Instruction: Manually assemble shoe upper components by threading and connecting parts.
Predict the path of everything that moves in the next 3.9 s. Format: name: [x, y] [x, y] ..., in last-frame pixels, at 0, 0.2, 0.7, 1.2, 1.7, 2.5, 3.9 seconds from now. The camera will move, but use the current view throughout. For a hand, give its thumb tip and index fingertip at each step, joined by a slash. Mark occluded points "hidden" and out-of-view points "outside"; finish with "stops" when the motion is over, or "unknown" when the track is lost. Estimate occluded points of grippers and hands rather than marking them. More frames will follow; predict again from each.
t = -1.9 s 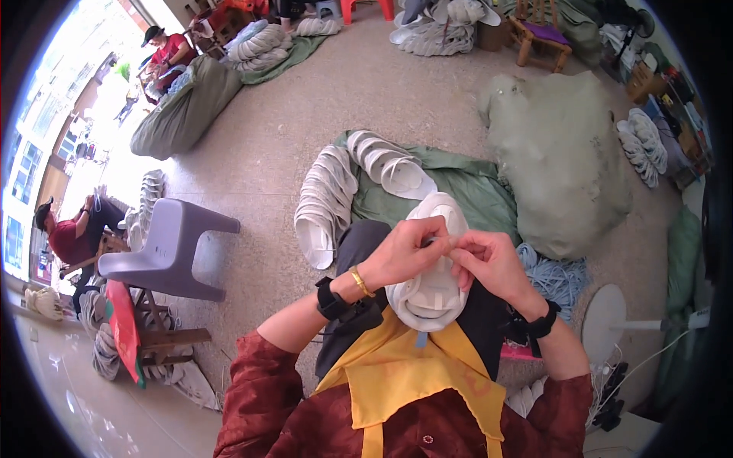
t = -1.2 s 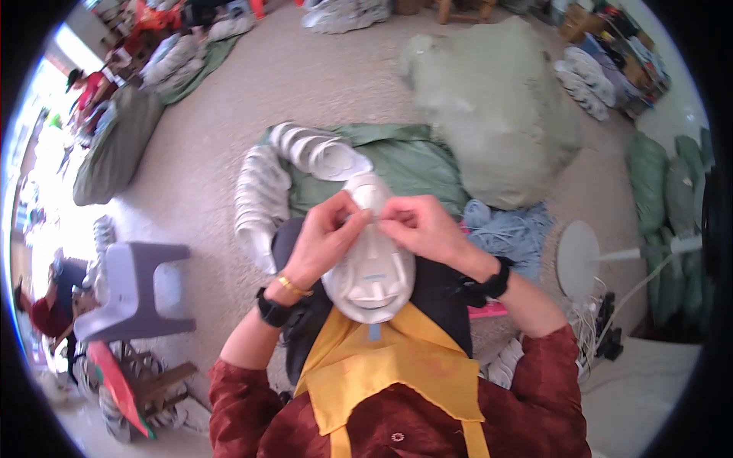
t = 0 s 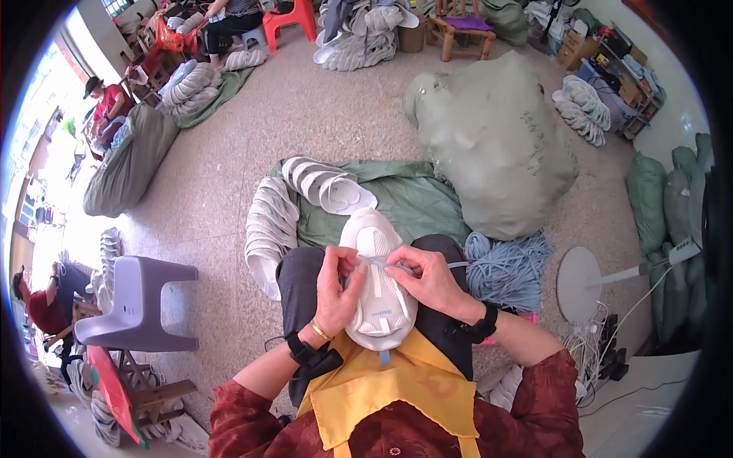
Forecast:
white shoe upper: [377, 282] [376, 284] [371, 284] [368, 283] [364, 276] [357, 268] [355, 261]
light blue shoelace: [379, 263] [377, 264] [374, 263] [371, 260] [370, 257] [363, 249] [360, 245]
left hand: [364, 268]/[355, 260] [364, 268]/[360, 263] [362, 269]/[358, 265] [363, 269]/[359, 265] [360, 266]/[354, 262] [351, 264]/[343, 252] [348, 258]/[342, 247]
right hand: [390, 269]/[391, 266] [389, 271]/[390, 268] [385, 267]/[385, 263] [379, 262]/[379, 255] [372, 258]/[374, 252] [375, 249]/[379, 251] [367, 250]/[373, 251]

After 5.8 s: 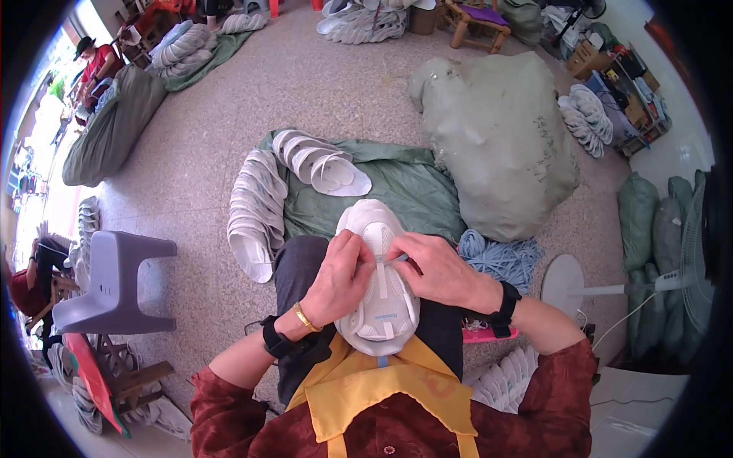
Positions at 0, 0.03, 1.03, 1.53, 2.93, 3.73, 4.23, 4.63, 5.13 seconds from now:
light blue shoelace: [383, 259] [383, 259] [382, 264] [383, 266] [385, 278] [371, 299] [380, 324] [386, 301] [405, 282]
left hand: [368, 263]/[364, 258] [368, 262]/[364, 257] [339, 262]/[337, 259] [295, 263]/[291, 256] [82, 283]/[80, 283] [63, 300]/[63, 302] [51, 308]/[51, 306] [55, 281]/[53, 282] [63, 242]/[61, 242]
right hand: [398, 264]/[397, 255] [399, 263]/[397, 254] [431, 259]/[426, 250] [483, 248]/[475, 239] [594, 267]/[592, 258] [619, 272]/[617, 263] [627, 283]/[626, 277] [616, 264]/[613, 264] [637, 243]/[632, 239]

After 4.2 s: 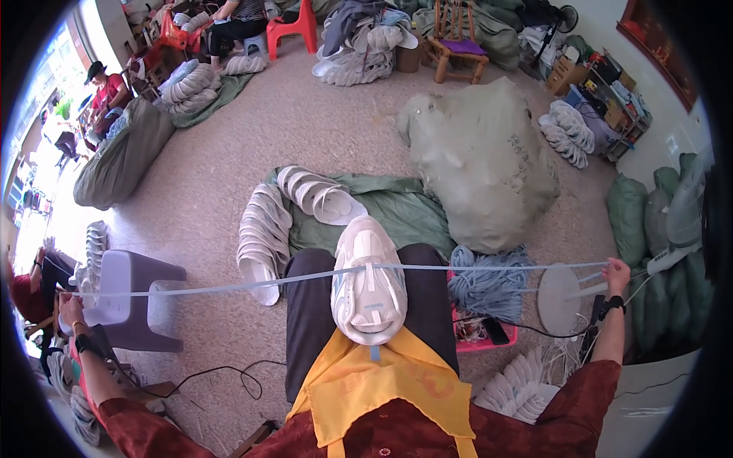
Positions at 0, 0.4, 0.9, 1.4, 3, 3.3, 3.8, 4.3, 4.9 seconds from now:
light blue shoelace: [368, 268] [373, 258] [384, 238] [370, 236] [371, 248] [368, 247] [365, 244] stops
left hand: [70, 292]/[70, 290] [80, 265]/[78, 266] [93, 234]/[91, 233] [99, 233]/[98, 230] [340, 258]/[334, 260] [345, 252]/[339, 254] [344, 244]/[339, 246] [345, 237]/[339, 239] [346, 235]/[341, 236]
right hand: [610, 260]/[608, 255] [598, 247]/[595, 248] [612, 221]/[607, 218] [612, 190]/[607, 190] [393, 241]/[389, 238] [388, 240]/[385, 236] stops

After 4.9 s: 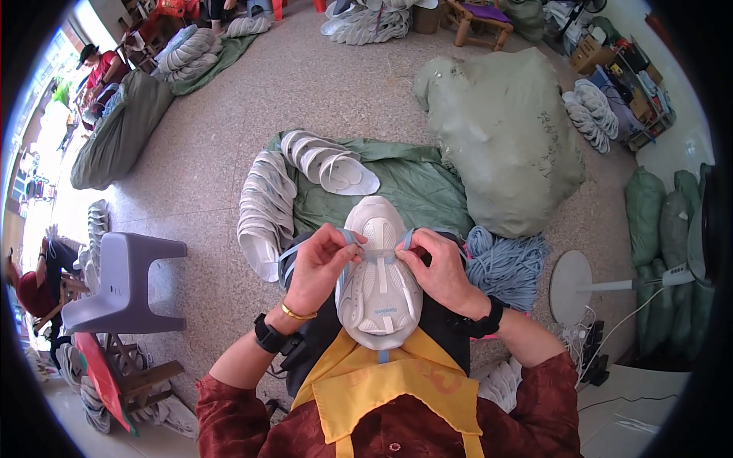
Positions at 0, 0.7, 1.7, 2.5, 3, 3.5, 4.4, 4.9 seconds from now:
white shoe upper: [378, 274] [377, 273] [380, 276] [382, 278] [384, 279] stops
light blue shoelace: [377, 254] [376, 255] [381, 258] [388, 267] [391, 269] [392, 272] [399, 285] [397, 277]
left hand: [355, 249]/[348, 249] [350, 255]/[346, 249] [361, 258]/[353, 252] [390, 273]/[365, 257] [389, 278]/[371, 252] [387, 282]/[369, 259] [393, 292]/[380, 272] [391, 284]/[376, 263]
right hand: [401, 254]/[406, 249] [400, 253]/[404, 247] [402, 252]/[408, 245] [411, 280]/[403, 249] [415, 269]/[405, 258] [407, 276]/[407, 265] [414, 286]/[412, 281] [413, 278]/[410, 274]

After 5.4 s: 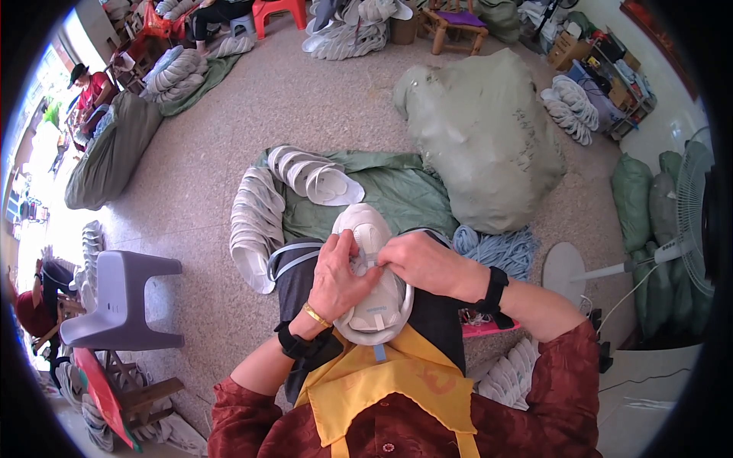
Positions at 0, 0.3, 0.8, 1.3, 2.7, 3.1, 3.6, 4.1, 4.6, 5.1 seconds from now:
white shoe upper: [372, 276] [367, 277] [356, 276] [353, 284] [354, 288] [354, 286] [352, 287] [341, 301] [354, 317] [349, 326]
light blue shoelace: [371, 261] [363, 261] [346, 262] [346, 272] [342, 272] [342, 273] [340, 274] [347, 296] [356, 312] [351, 321]
left hand: [375, 268]/[355, 250] [363, 273]/[345, 254] [340, 277]/[333, 254] [339, 278]/[332, 263] [331, 283]/[335, 270] [330, 283]/[333, 269] [329, 275]/[330, 263] [320, 297]/[315, 276] [332, 311]/[326, 302] [332, 327]/[325, 321]
right hand: [391, 264]/[388, 261] [389, 268]/[388, 264] [368, 283]/[367, 275] [356, 300]/[355, 293] [348, 275]/[352, 267] [345, 281]/[347, 275] [355, 285]/[352, 275] [351, 336]/[356, 334] [365, 337]/[369, 336] [363, 344]/[368, 343]

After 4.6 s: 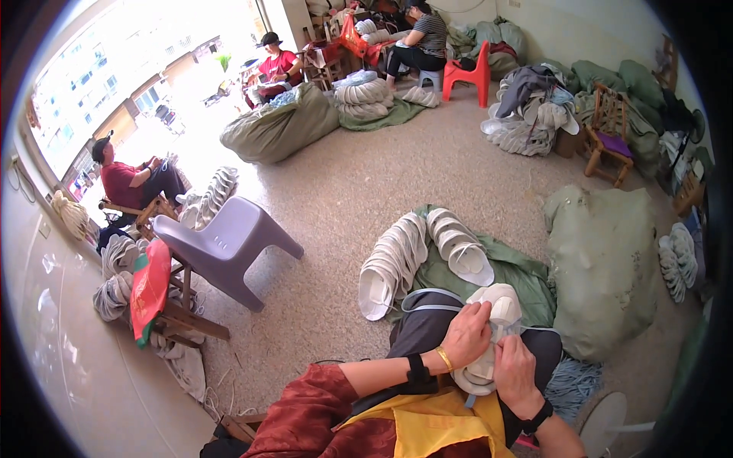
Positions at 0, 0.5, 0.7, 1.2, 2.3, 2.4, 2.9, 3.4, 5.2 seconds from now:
white shoe upper: [488, 338] [485, 340] [482, 339] [485, 348] [521, 330] [521, 330] [521, 330] [503, 333] [508, 333]
light blue shoelace: [502, 327] [500, 329] [497, 330] [516, 358] [551, 291] [554, 286] [548, 288] [538, 306] [640, 272]
left hand: [484, 323]/[487, 314] [485, 330]/[485, 323] [480, 332]/[480, 324] [496, 349]/[504, 339] [544, 300]/[542, 302] [547, 297]/[545, 299] [541, 298]/[538, 298] [510, 332]/[512, 309] [506, 324]/[502, 314]
right hand: [496, 348]/[502, 346] [496, 350]/[501, 348] [493, 357]/[498, 356] [533, 365]/[535, 372] [559, 276]/[557, 276] [564, 274]/[559, 275] [554, 286]/[550, 285] [554, 284]/[552, 289] unknown

